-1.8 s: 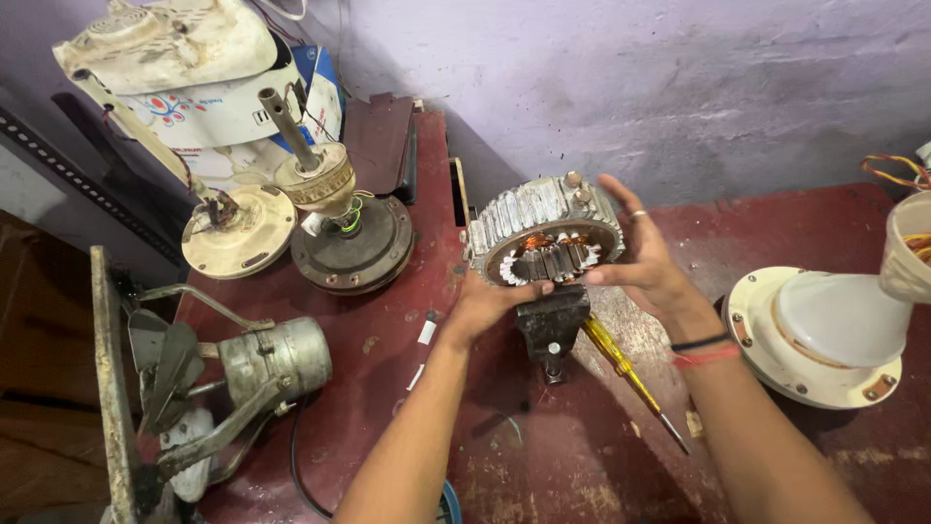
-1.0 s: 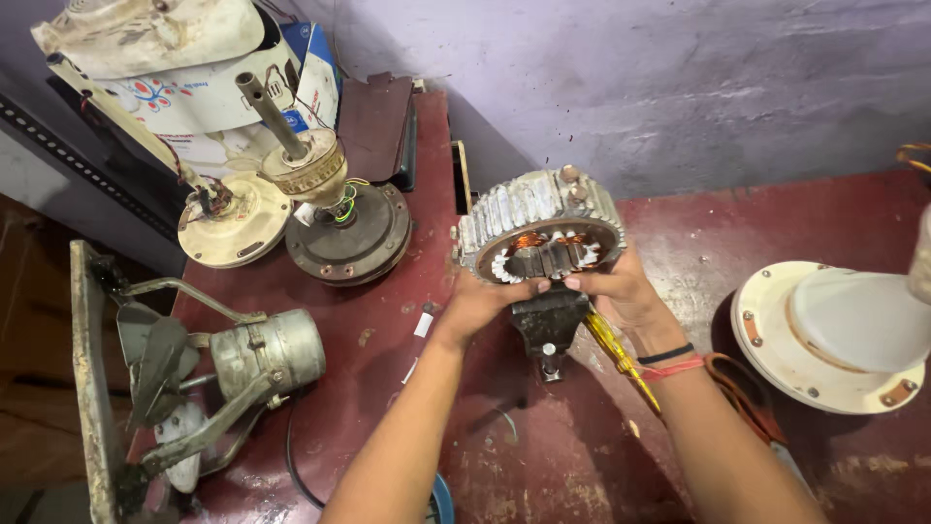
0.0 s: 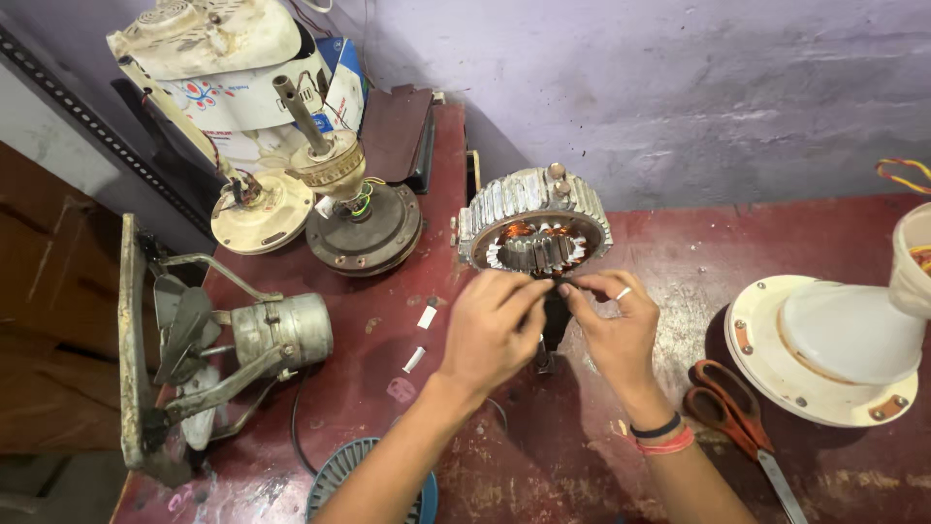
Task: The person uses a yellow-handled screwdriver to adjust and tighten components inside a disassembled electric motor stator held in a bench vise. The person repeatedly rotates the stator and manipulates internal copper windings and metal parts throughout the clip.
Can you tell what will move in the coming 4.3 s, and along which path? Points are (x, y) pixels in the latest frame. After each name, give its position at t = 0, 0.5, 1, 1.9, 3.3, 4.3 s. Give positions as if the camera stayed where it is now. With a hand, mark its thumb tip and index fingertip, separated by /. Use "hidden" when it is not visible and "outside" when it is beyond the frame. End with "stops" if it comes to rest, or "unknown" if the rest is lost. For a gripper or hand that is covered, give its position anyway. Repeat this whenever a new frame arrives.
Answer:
left hand: (539, 302)/(545, 284) (556, 311)/(565, 282) (555, 316)/(568, 290) (542, 299)/(538, 295) (419, 205)/(479, 208) (460, 202)/(503, 207)
right hand: (570, 291)/(579, 281) (574, 314)/(582, 308) (572, 378)/(578, 367) (560, 288)/(562, 276) (540, 288)/(539, 268) (533, 285)/(535, 259)

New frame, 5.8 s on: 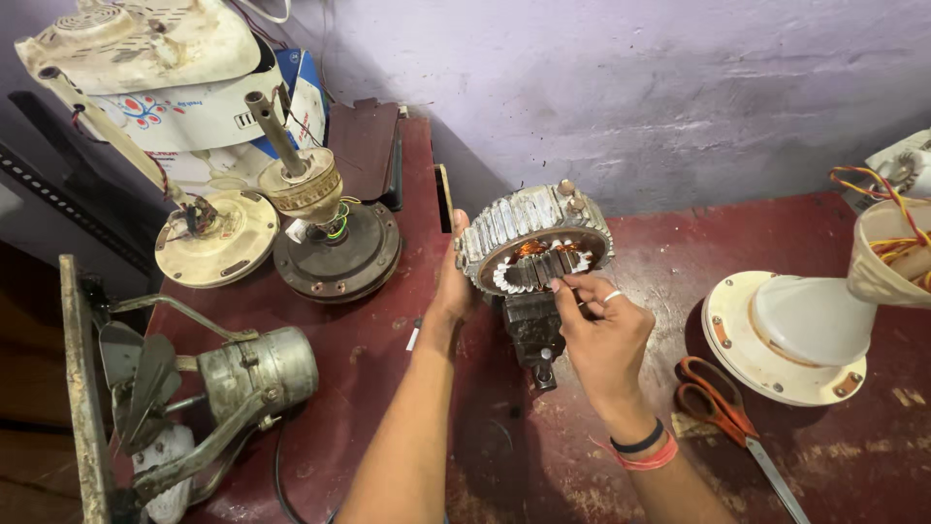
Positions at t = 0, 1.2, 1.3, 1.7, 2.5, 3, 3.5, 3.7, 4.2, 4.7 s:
left hand: (455, 216)/(510, 218) (460, 210)/(510, 217) (455, 210)/(506, 216) (440, 226)/(485, 208) (543, 322)/(522, 311) (584, 353)/(576, 356) (615, 398)/(616, 391) (602, 469)/(603, 458) (570, 489)/(550, 434) (612, 320)/(578, 318)
right hand: (557, 283)/(566, 277) (568, 293)/(612, 265) (563, 282)/(628, 223) (555, 294)/(554, 238) (560, 296)/(553, 248) (564, 296)/(557, 247) (568, 288)/(560, 240) (569, 289)/(562, 239) (567, 293)/(557, 246) (577, 288)/(562, 242)

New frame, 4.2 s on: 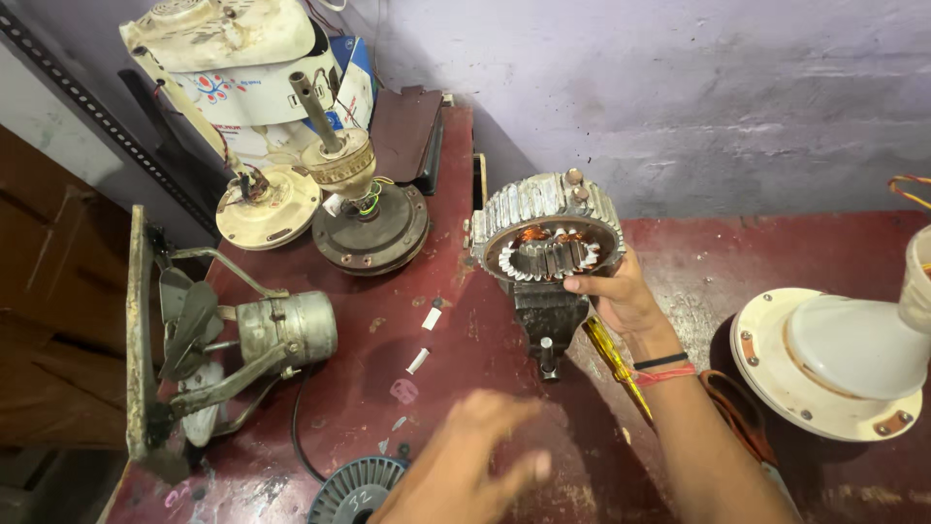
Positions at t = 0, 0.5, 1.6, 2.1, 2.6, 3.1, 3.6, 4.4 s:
blue-grey plastic wire spool: (367, 505) (367, 505) (367, 505) (367, 505) (377, 506) (408, 462) (403, 451) (403, 451)
left hand: (530, 468)/(523, 416) (604, 315)/(572, 309) outside (114, 391)/(118, 377) (362, 461)/(359, 451) (446, 366)/(436, 348) (523, 332)/(510, 310) (604, 296)/(561, 299)
right hand: (568, 284)/(566, 237) (576, 280)/(569, 233) (575, 278)/(572, 228) (574, 280)/(572, 232) (575, 277)/(572, 230) (572, 282)/(572, 234) (566, 282)/(571, 230) (599, 272)/(580, 234)

